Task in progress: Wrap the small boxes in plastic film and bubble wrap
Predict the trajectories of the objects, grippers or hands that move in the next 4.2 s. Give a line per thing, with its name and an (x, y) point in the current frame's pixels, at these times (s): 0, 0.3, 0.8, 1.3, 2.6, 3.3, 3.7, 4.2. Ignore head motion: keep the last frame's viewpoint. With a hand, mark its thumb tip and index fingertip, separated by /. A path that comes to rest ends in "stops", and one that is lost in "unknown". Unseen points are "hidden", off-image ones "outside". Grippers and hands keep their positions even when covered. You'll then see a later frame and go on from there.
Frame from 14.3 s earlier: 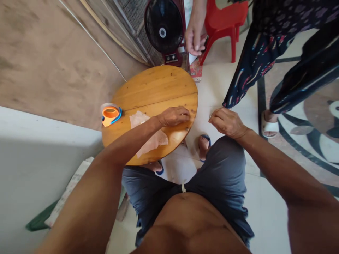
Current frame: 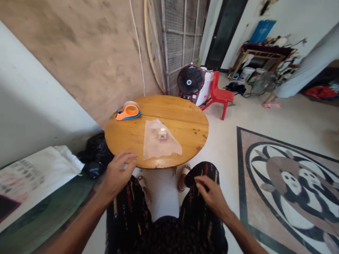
left hand: (135, 160)/(137, 158) (150, 139)/(154, 138) (151, 137)/(154, 132) (151, 135)/(154, 128) (154, 135)/(158, 122) (152, 136)/(159, 127) (158, 137)/(163, 127) (160, 136)/(164, 129)
right hand: (198, 184)/(193, 182) (170, 132)/(168, 128) (165, 120)/(165, 123) (178, 122)/(177, 125) (162, 134)/(159, 127) (162, 138)/(158, 130) (163, 140)/(160, 127) (168, 153)/(163, 129)

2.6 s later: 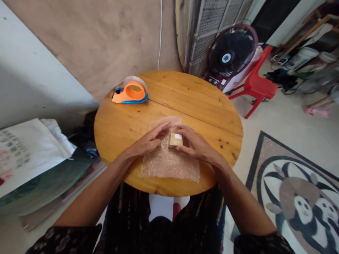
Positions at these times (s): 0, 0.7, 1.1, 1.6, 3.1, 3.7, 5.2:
small yellow box: (176, 140) (174, 143) (174, 143) (173, 144) hidden (174, 146) (171, 149)
pinkish bubble wrap sheet: (169, 152) (168, 150) (167, 150) (165, 150) (170, 152) (170, 138) (172, 144)
left hand: (161, 143)/(172, 123) (159, 143)/(172, 130) (168, 150)/(178, 135) (170, 150)/(179, 138) unknown
right hand: (175, 147)/(171, 133) (173, 152)/(170, 137) (175, 159)/(173, 134) (179, 182)/(179, 142) (178, 195)/(176, 169) (184, 151)/(178, 153) (179, 148)/(174, 147)

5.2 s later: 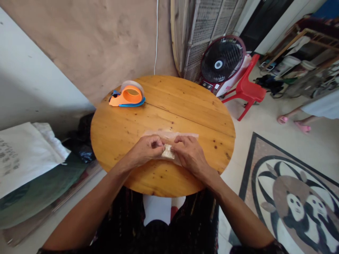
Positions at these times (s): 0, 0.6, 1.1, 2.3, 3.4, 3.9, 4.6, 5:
small yellow box: (168, 151) (164, 151) (166, 152) (167, 152) (174, 154) (175, 155) hidden hidden
pinkish bubble wrap sheet: (168, 145) (164, 144) (163, 146) (169, 144) (178, 149) (179, 152) (183, 144) (180, 147)
left hand: (164, 149)/(159, 151) (154, 149)/(146, 155) (157, 148)/(150, 149) unknown
right hand: (176, 149)/(171, 149) (170, 157)/(171, 154) (170, 158)/(172, 156) (169, 158)/(172, 156) (183, 158)/(180, 148) (187, 154)/(189, 159) (187, 152)/(191, 151) (183, 161)/(185, 157)

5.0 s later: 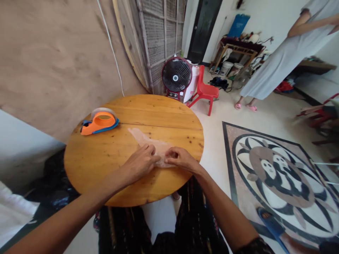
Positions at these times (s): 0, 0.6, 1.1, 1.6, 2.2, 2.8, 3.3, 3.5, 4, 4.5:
pinkish bubble wrap sheet: (159, 150) (156, 148) (153, 147) (149, 148) (149, 142) (151, 140) (150, 142) (150, 141) (146, 146) (141, 151)
left hand: (152, 159)/(159, 161) (152, 159)/(158, 159) (152, 157)/(155, 154) (147, 162)/(153, 151) (152, 155)/(153, 157) (153, 154)/(152, 159) (153, 154)/(153, 158) (153, 155)/(154, 158) (153, 155)/(155, 158) (145, 156)/(148, 165)
right hand: (165, 160)/(166, 156) (161, 149)/(165, 151) (155, 149)/(158, 149) (157, 159)/(154, 139) (147, 147)/(144, 127) (168, 128)/(170, 131) (157, 134)/(153, 132) (154, 131)/(153, 134) (153, 141)/(152, 144) (155, 161)/(150, 160)

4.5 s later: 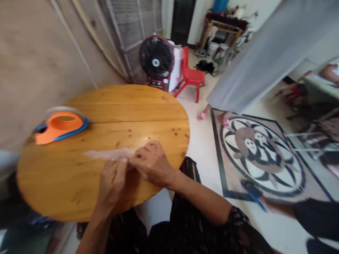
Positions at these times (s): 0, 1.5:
pinkish bubble wrap sheet: (121, 155) (128, 158)
left hand: (125, 161)/(130, 170) (125, 166)/(119, 178)
right hand: (136, 164)/(131, 163) (203, 149)/(200, 145)

